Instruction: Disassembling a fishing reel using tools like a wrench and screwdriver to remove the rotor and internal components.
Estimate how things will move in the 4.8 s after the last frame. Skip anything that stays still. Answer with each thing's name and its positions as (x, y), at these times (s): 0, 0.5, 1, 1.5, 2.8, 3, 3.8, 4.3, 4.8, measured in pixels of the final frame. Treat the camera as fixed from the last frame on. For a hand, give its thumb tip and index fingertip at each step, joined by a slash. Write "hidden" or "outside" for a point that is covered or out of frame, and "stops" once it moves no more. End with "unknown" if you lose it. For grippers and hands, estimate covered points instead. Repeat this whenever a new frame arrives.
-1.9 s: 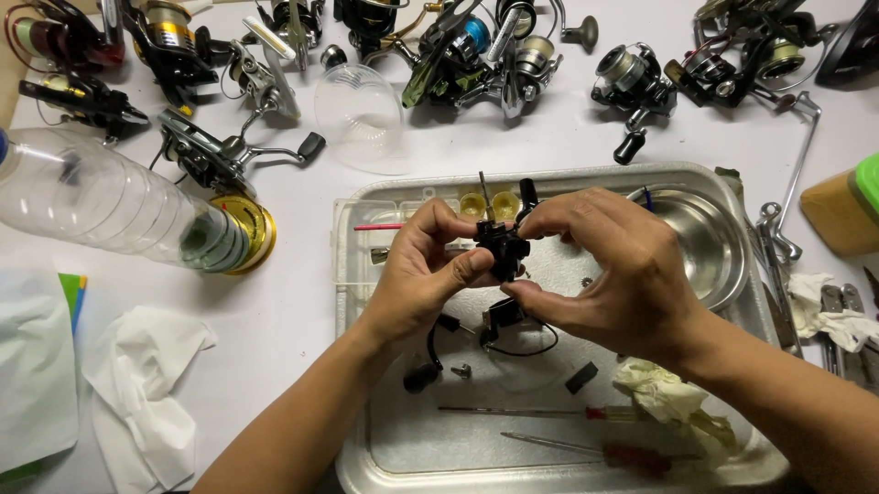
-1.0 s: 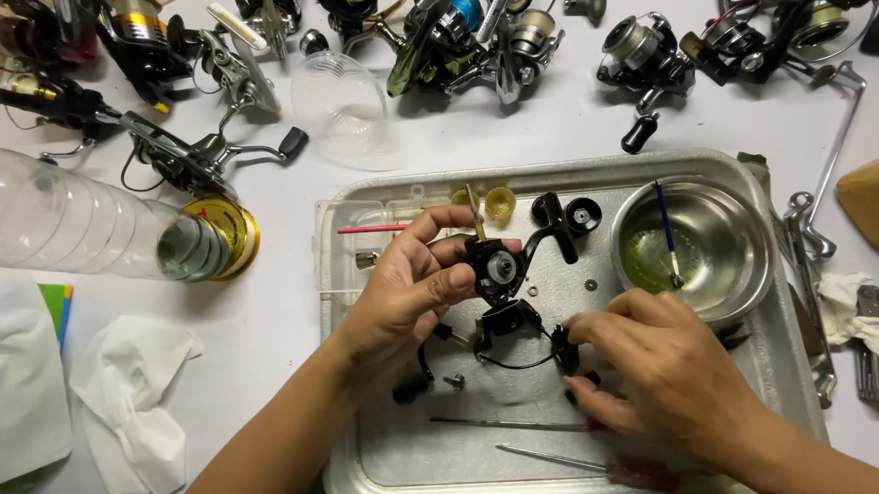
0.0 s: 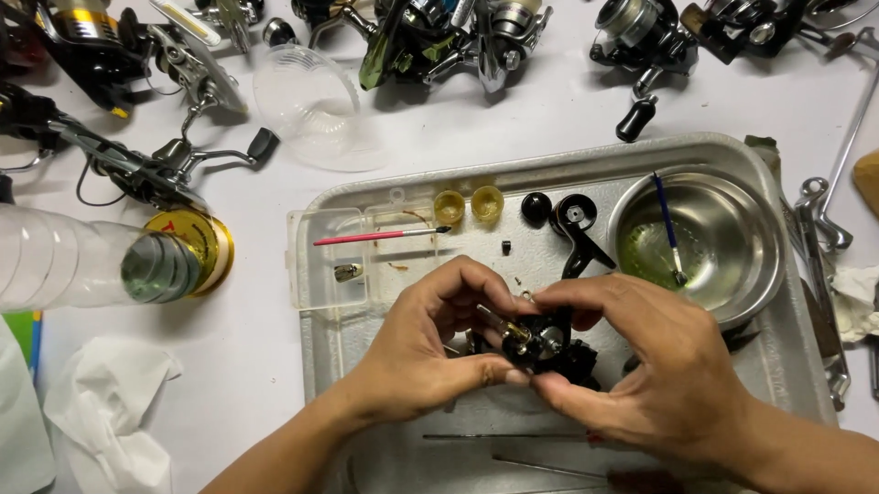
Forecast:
black fishing reel body: (541, 340) (565, 344) (570, 353) (575, 357) (576, 359) (577, 359) (577, 351) (544, 341) (541, 340)
left hand: (526, 377)/(509, 310) (506, 323)/(497, 295) (506, 317)/(508, 320) (509, 320)/(507, 324) (508, 321)/(506, 324) (508, 322)/(506, 323) (516, 371)/(521, 301) (520, 372)/(510, 322) (523, 375)/(508, 322)
right hand: (535, 372)/(542, 299) (545, 379)/(558, 318) (553, 384)/(563, 326) (557, 394)/(565, 329) (556, 387)/(568, 332) (557, 386)/(569, 331) (552, 365)/(574, 319) (526, 378)/(559, 305) (556, 354)/(570, 335)

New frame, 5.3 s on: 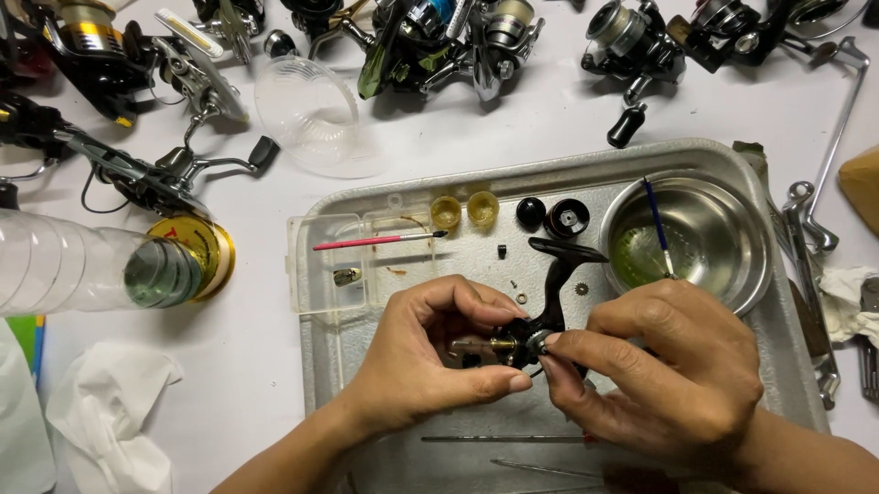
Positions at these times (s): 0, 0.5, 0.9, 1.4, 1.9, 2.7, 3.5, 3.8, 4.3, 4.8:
black fishing reel body: (530, 342) (530, 341) (530, 340) (526, 333) (527, 333) (531, 334) (528, 326) (527, 324) (531, 329) (534, 323)
left hand: (523, 383)/(497, 331) (523, 385)/(496, 330) (521, 379)/(493, 328) (509, 365)/(492, 318) (506, 361)/(493, 318) (509, 365)/(492, 321) (504, 355)/(485, 298) (501, 351)/(479, 295) (498, 351)/(485, 295) (515, 366)/(472, 290)
right hand: (542, 352)/(557, 336) (541, 348)/(558, 336) (541, 348)/(554, 333) (547, 360)/(541, 320) (554, 366)/(543, 322) (553, 356)/(557, 319) (531, 362)/(570, 310) (531, 354)/(566, 305) (533, 359)/(571, 307) (547, 340)/(572, 296)

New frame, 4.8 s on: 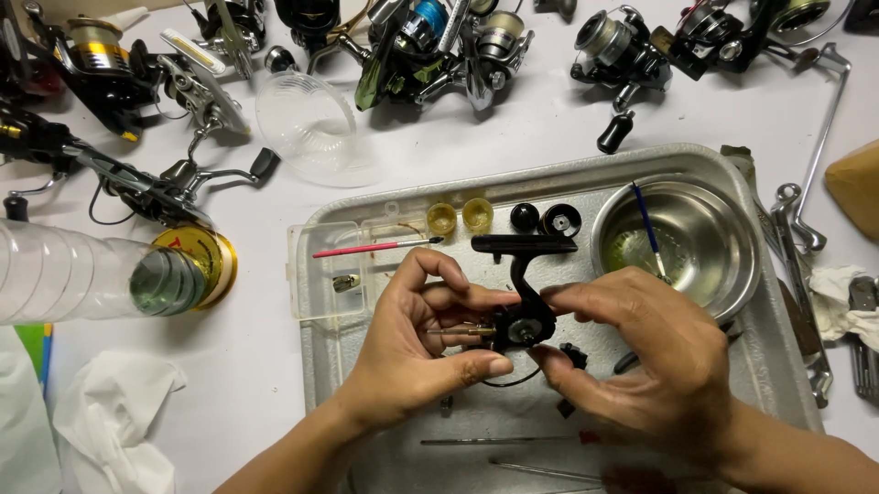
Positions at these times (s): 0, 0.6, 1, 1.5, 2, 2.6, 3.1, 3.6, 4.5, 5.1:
black fishing reel body: (523, 325) (517, 321) (487, 289) (489, 294) (502, 297) (514, 317) (511, 321) (506, 319) (497, 311) (496, 321)
black reel side cover: (571, 357) (571, 357) (571, 357) (564, 375) (603, 334) (602, 329) (552, 354) (512, 337) (504, 323) (507, 330)
left hand: (505, 367)/(463, 295) (501, 356)/(453, 291) (466, 323)/(428, 252) (467, 322)/(427, 254) (485, 330)/(447, 264) (501, 354)/(463, 280) (502, 359)/(467, 287) (499, 358)/(467, 290) (487, 346)/(460, 288) (481, 364)/(456, 294)
right hand: (537, 342)/(559, 298) (536, 342)/(562, 280) (578, 341)/(582, 305) (555, 388)/(559, 339) (607, 358)/(578, 302) (583, 348)/(564, 308) (540, 375)/(513, 332) (507, 355)/(513, 299) (515, 343)/(493, 286) (517, 350)/(494, 306)

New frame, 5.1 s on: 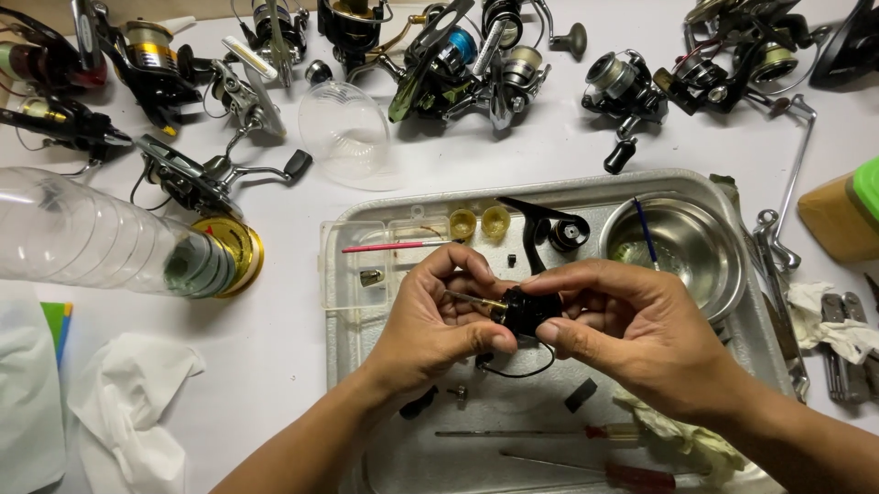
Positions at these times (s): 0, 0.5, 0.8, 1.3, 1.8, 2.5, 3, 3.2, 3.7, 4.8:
black fishing reel body: (523, 306) (515, 295) (512, 290) (520, 293) (479, 268) (489, 275) (504, 290) (510, 303) (517, 313) (519, 320)
black reel side cover: (537, 310) (529, 301) (520, 293) (527, 297) (485, 271) (495, 281) (508, 294) (516, 308) (523, 317) (525, 325)
tiny screw: hidden hidden hidden hidden (519, 296) (531, 295) (543, 294) (534, 299) (538, 306) (537, 307)
left hand: (510, 342)/(485, 283) (518, 326)/(516, 277) (515, 327)/(504, 272) (517, 320)/(505, 284) (475, 279)/(461, 252) (479, 288)/(473, 257) (500, 318)/(486, 282) (509, 331)/(495, 292) (519, 338)/(499, 299) (519, 346)/(482, 311)
right hand: (542, 331)/(521, 293) (526, 326)/(514, 294) (536, 315)/(542, 270) (538, 309)/(552, 281) (536, 280)/(541, 280) (524, 285)/(536, 288) (546, 297)/(547, 290) (540, 298)/(541, 291) (538, 304)/(548, 299) (541, 307)/(545, 303)

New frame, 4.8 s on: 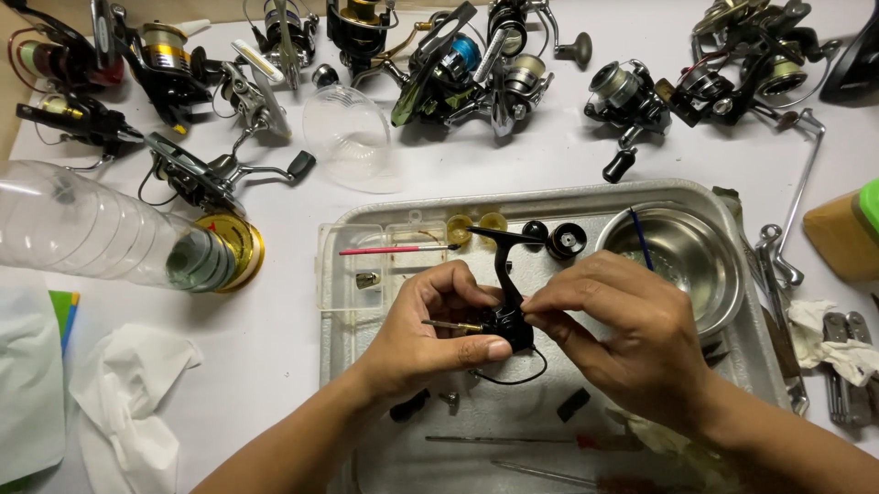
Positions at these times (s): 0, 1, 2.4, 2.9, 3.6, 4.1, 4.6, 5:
black fishing reel body: (507, 325) (500, 315) (493, 307) (494, 310) (496, 314) (493, 307) (490, 303) (484, 301)
black reel side cover: (512, 331) (505, 321) (498, 311) (499, 313) (503, 317) (500, 309) (497, 306) (492, 304)
long red-handled screwdriver: (538, 440) (538, 440) (734, 352) (723, 353) (719, 352) (694, 348) (684, 345) (673, 342)
left hand: (505, 351)/(471, 315) (496, 332)/(462, 300) (496, 327)/(470, 298) (497, 331)/(469, 301) (504, 336)/(467, 304) (507, 329)/(476, 303) (501, 321)/(470, 297) (496, 318)/(468, 294)
right hand: (527, 313)/(531, 310) (591, 340)/(588, 331) (808, 356)/(870, 405) (792, 409)/(788, 349) (781, 414)/(782, 351) (720, 374)/(745, 339) unknown

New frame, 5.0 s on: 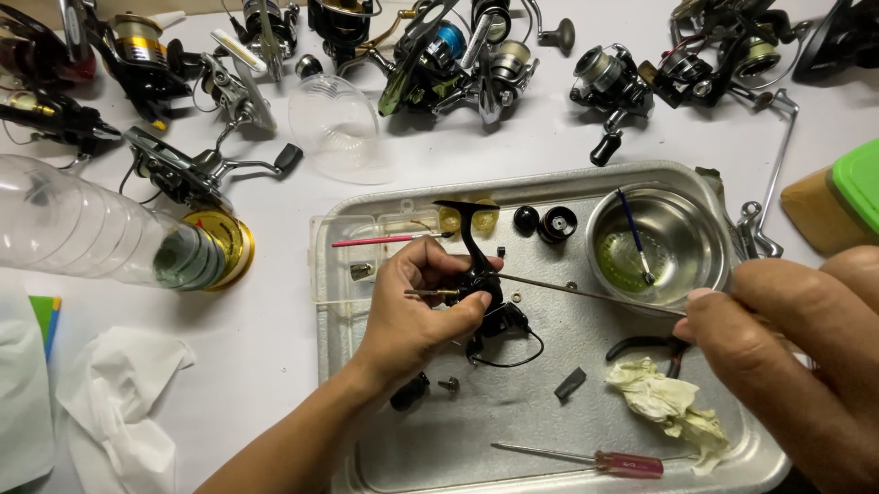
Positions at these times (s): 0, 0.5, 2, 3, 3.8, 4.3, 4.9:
black fishing reel body: (479, 284) (474, 282) (462, 273) (459, 282) (465, 288) stops
black reel side cover: (488, 287) (483, 284) (471, 274) (469, 284) (473, 290) stops
long red-handled screwdriver: (666, 310) (649, 289) (628, 281) (591, 297) (569, 289) (580, 311) (582, 303)
right hand: (671, 323)/(709, 302) (657, 299)/(732, 290) (648, 273)/(679, 277) (633, 321)/(588, 301) (634, 322)/(586, 284) (620, 321)/(575, 314) (623, 323)/(584, 303)

